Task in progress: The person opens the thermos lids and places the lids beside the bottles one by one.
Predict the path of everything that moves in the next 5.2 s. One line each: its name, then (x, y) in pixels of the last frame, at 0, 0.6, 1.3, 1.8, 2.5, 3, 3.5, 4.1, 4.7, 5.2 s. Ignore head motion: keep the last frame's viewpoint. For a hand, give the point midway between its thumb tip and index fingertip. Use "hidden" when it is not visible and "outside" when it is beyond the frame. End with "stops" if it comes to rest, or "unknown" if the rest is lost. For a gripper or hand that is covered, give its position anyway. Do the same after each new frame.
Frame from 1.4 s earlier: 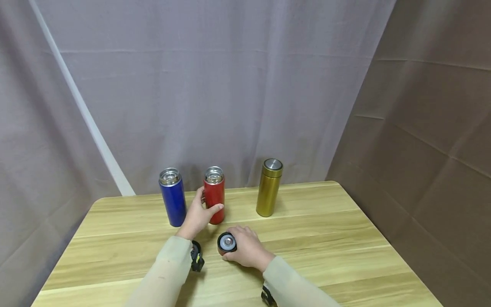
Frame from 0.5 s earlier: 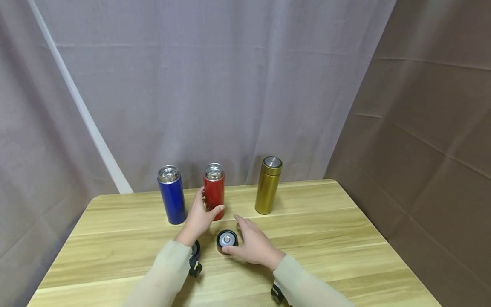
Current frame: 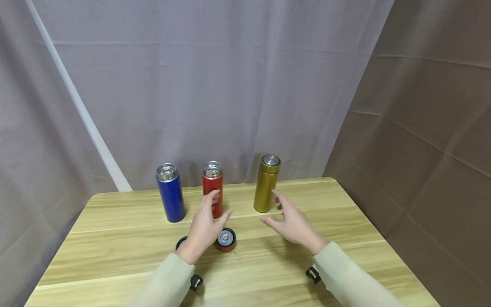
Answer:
gold thermos bottle: (265, 190) (265, 190) (265, 193) (257, 204) (239, 215) (236, 218) (241, 237) (224, 225) (219, 224) (215, 227)
gold thermos lid: (270, 164) (270, 164) (269, 168) (261, 181) (266, 193) (267, 196) (263, 207) (256, 207) (257, 208) (250, 210)
left hand: (233, 199) (266, 192) (274, 192) (270, 195) (258, 207) (256, 209) (263, 224) (247, 218) (243, 218) (240, 220)
right hand: (274, 203) (283, 174) (278, 170) (268, 182) (266, 192) (268, 193) (262, 204) (260, 198) (258, 205) (254, 209)

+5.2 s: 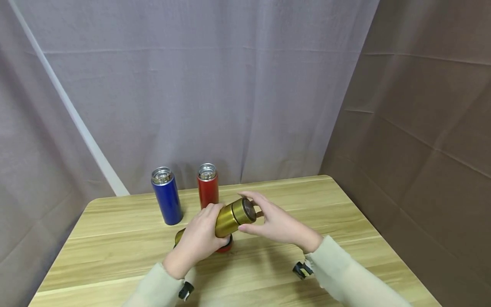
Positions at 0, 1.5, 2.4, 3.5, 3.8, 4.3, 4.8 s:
gold thermos bottle: (211, 229) (200, 226) (197, 224) stops
gold thermos lid: (244, 211) (240, 215) (236, 211) (235, 214) (237, 218) stops
left hand: (235, 220) (227, 219) stops
right hand: (247, 209) (246, 206) (244, 205) (241, 210) (245, 206) (243, 216) (242, 218)

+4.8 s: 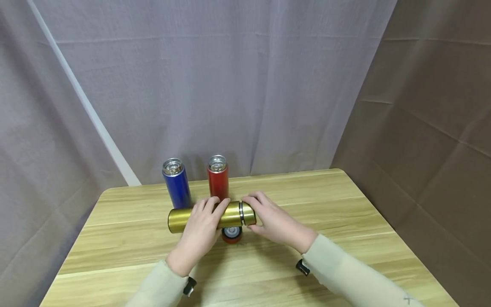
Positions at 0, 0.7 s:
gold thermos bottle: (205, 217) (213, 209)
gold thermos lid: (249, 213) (263, 206)
right hand: (252, 211) (267, 206)

